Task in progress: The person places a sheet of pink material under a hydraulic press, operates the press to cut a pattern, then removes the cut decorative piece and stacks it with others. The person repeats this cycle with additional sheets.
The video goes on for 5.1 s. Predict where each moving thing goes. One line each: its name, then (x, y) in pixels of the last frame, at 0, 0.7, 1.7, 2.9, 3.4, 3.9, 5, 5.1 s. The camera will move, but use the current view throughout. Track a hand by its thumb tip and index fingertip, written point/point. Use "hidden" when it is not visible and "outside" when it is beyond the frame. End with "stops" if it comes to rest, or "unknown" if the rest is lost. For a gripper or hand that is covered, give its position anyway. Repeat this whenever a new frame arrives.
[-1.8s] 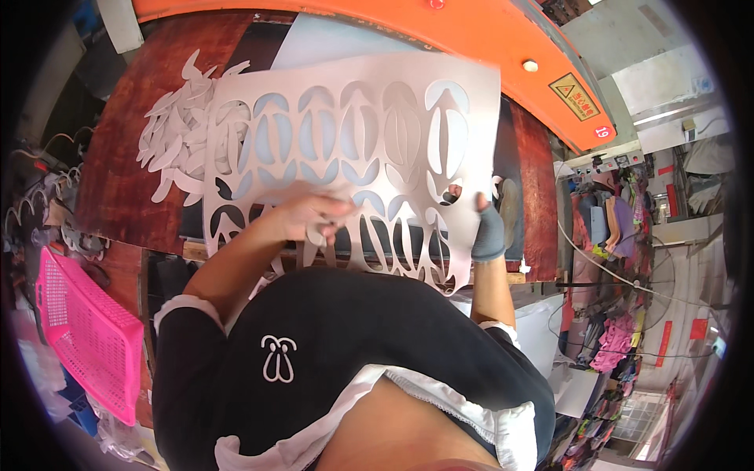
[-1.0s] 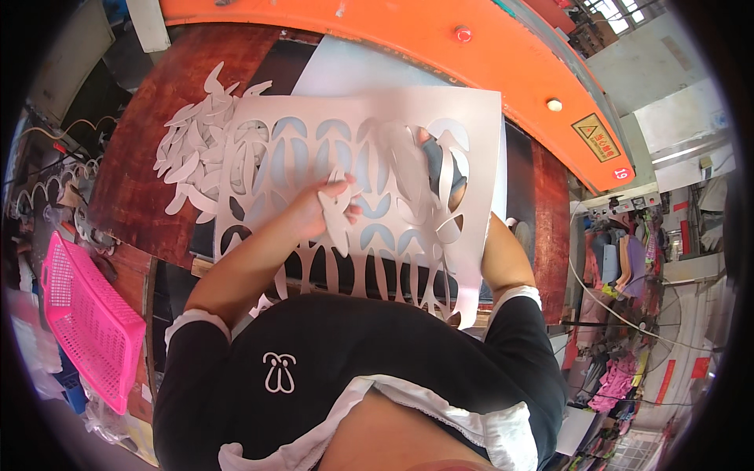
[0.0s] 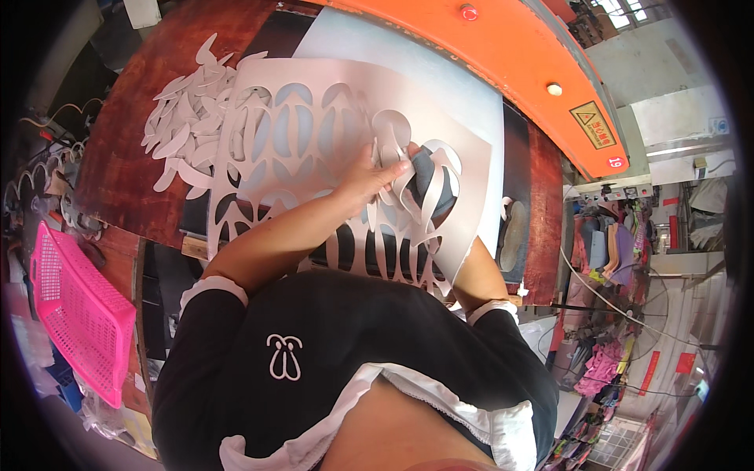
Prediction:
pink sheet with cut-out holes: (348, 183) (351, 188) (363, 190) (357, 186) (388, 203) (484, 285) (366, 351) (368, 361)
handful of pink cut pieces: (386, 159) (348, 161) (384, 173) (192, 90) (218, 87) hidden hidden hidden
left hand: (401, 163)/(388, 146) (349, 155)/(352, 145) (389, 170)/(377, 160) (196, 86)/(191, 81) (235, 102)/(217, 78) (370, 99)/(370, 107) (479, 308)/(469, 307) (475, 329)/(465, 327)
right hand: (416, 150)/(399, 152) (450, 139)/(419, 143) (466, 155)/(442, 164) (546, 162)/(509, 147) (582, 241)/(566, 223) (549, 367)/(541, 356) (230, 359)/(231, 360) (252, 369)/(254, 371)

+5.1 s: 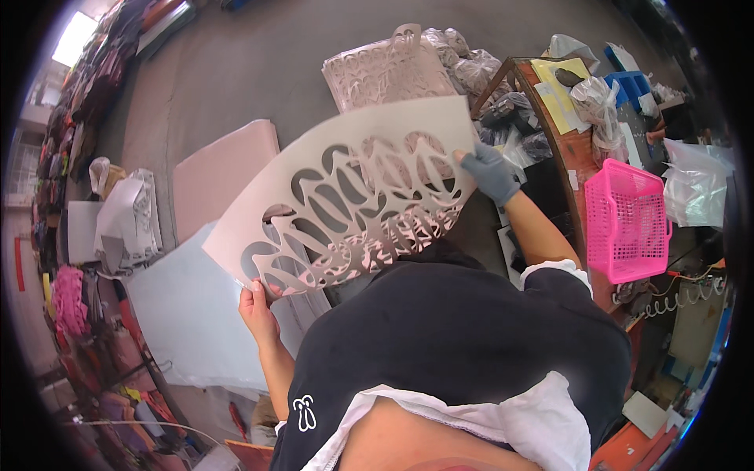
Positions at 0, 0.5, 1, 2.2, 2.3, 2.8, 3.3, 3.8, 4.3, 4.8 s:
pink sheet with cut-out holes: (359, 206) (404, 111) (474, 130) (388, 68) (394, 75) (389, 98) stops
left hand: (253, 283)/(262, 279) (301, 132)/(309, 138) (351, 106)/(358, 110) (341, 55)/(338, 61) (336, 68)/(334, 73) (341, 84)/(338, 90) (341, 70)/(337, 77) (342, 71)/(337, 73) (341, 65)/(337, 70) (336, 67)/(333, 69)
right hand: (459, 156)/(452, 152) (508, 87)/(504, 86) (601, 144)/(601, 145) (404, 62)/(408, 64) (383, 93)/(385, 97) (349, 108)/(352, 114) (353, 137)/(355, 145) (345, 146)/(345, 154) (347, 159)/(351, 159) (349, 162)/(353, 162)

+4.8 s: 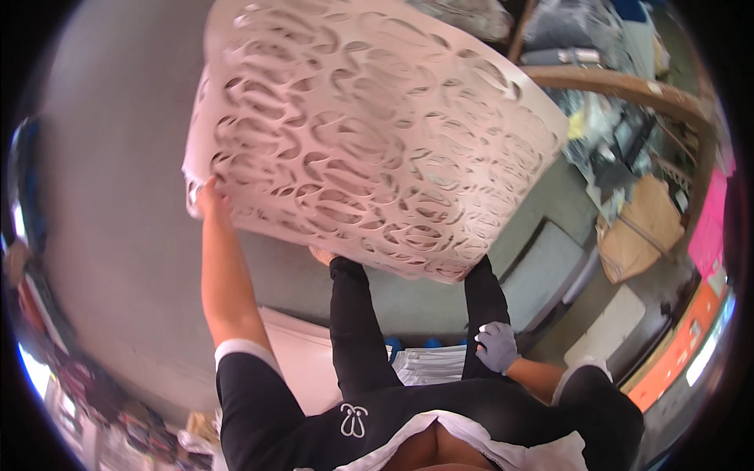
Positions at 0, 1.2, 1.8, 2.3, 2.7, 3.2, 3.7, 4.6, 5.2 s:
pink sheet with cut-out holes: (365, 135) (322, 168) (322, 168) (322, 168) (322, 168) (322, 168) (322, 168) hidden hidden
plain pink sheet: (297, 359) (297, 359) (297, 359) (297, 359) (297, 359) (305, 359) (305, 388) (356, 450) (522, 400)
left hand: (213, 176)/(214, 182) (288, 353)/(292, 350) (389, 397)/(395, 392) (400, 408)/(394, 396) (418, 400)/(399, 388) (405, 406)/(391, 400) (401, 395)/(394, 390) outside outside
right hand: (479, 349)/(479, 340) (453, 356)/(460, 343) (457, 349)/(464, 332) (330, 385)/(330, 368) (282, 376)/(272, 358) (262, 321)/(250, 305) (306, 411)/(310, 405) outside outside

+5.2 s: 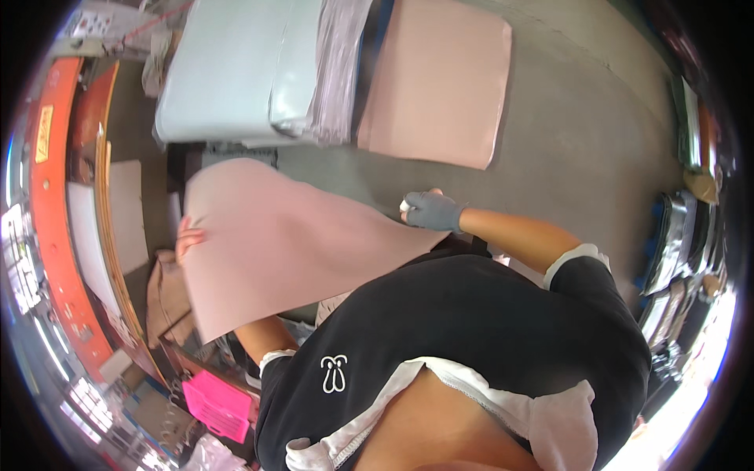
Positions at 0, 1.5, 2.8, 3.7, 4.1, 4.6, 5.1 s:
plain pink sheet: (283, 247) (74, 281) (101, 249) (94, 242) (89, 249) (93, 248) (92, 244)
left hand: (199, 241)/(201, 241) (61, 361)/(62, 363) (108, 307)/(105, 311) (101, 298)/(99, 302) (106, 306)/(112, 311) stops
right hand: (402, 225)/(396, 216) (53, 205)/(56, 198) (84, 196)/(80, 184) (80, 183)/(78, 172) (83, 177)/(87, 164) (79, 182)/(83, 173) (76, 191)/(80, 182)

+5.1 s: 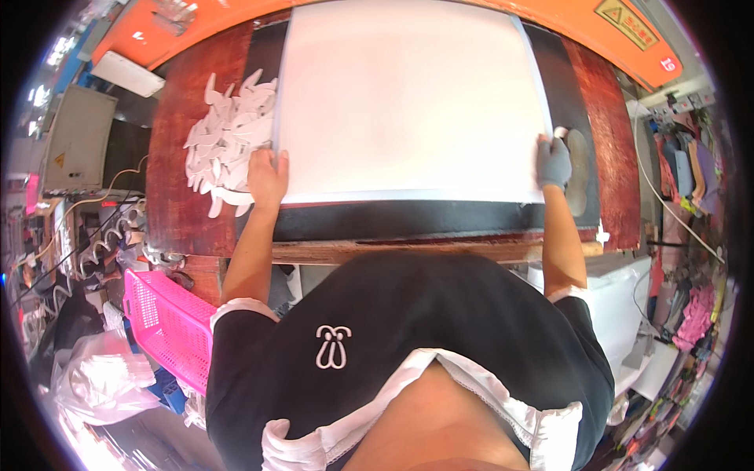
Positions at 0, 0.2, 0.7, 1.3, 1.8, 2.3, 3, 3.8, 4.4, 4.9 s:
dark oblong cutting die: (576, 171) (576, 171) (577, 161) (546, 134) (331, 125) (352, 128) (365, 128) (336, 104) stops
sliding wooden press table with cutting mat: (389, 130) (389, 130) (389, 130) (389, 130) (389, 130) (389, 130) (389, 130) (368, 122) (410, 150) (393, 170)
left hand: (279, 153)/(274, 156) (273, 146)/(270, 135) (267, 144)/(262, 133) (314, 163)/(299, 141) (280, 158)/(282, 139) (306, 84)/(310, 72) (305, 76)/(316, 70) (280, 217)/(278, 217) (316, 193)/(307, 198) (308, 192)/(302, 196)
right hand: (542, 138)/(548, 147) (543, 136)/(546, 144) (562, 180)/(587, 169) (545, 158)/(552, 142) (314, 146)/(338, 121) (318, 184)/(323, 148) (316, 183)/(323, 149) (425, 215)/(430, 222) (596, 156)/(595, 151) (466, 192)/(475, 188)

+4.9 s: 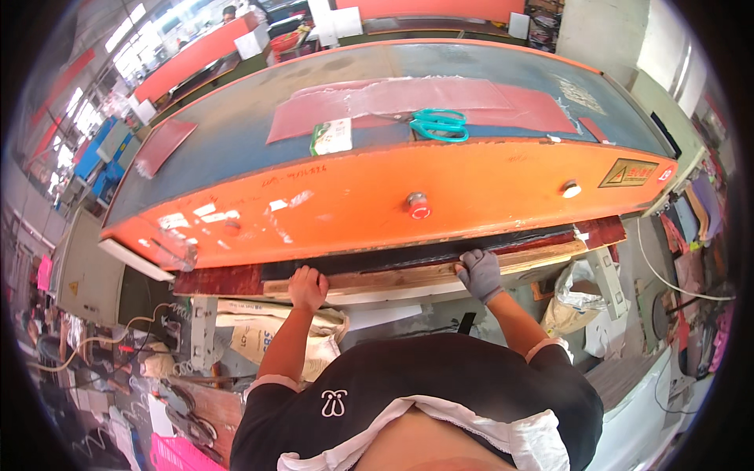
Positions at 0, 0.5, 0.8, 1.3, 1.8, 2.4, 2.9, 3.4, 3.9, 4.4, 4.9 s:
dark oblong cutting die: (348, 228) (348, 228) (348, 228) (364, 274) (410, 299) (398, 304) (395, 316) (386, 328) (372, 342) (363, 361) (363, 361)
sliding wooden press table with cutting mat: (395, 259) (388, 266) (360, 315) (319, 425) (319, 425) (319, 425) (319, 425) (319, 425) (319, 425) (319, 425) (345, 435)
left hand: (322, 276)/(316, 279) (328, 281)/(320, 285) (336, 342)/(328, 343) (333, 410)/(322, 390) (337, 432)/(331, 419) (348, 425)/(342, 402) (336, 422)/(329, 402) (336, 421)/(327, 399) (333, 420)/(328, 399) (332, 433)/(331, 424) (328, 432)/(323, 436)
right hand: (459, 267)/(466, 263) (457, 266)/(466, 267) (444, 324)/(454, 315) (326, 360)/(344, 332) (373, 388)/(387, 366) (369, 388)/(384, 365) (369, 389)/(385, 367) (370, 388)/(385, 366) (369, 389)/(382, 366) (387, 393)/(401, 375) (432, 427)/(437, 426)

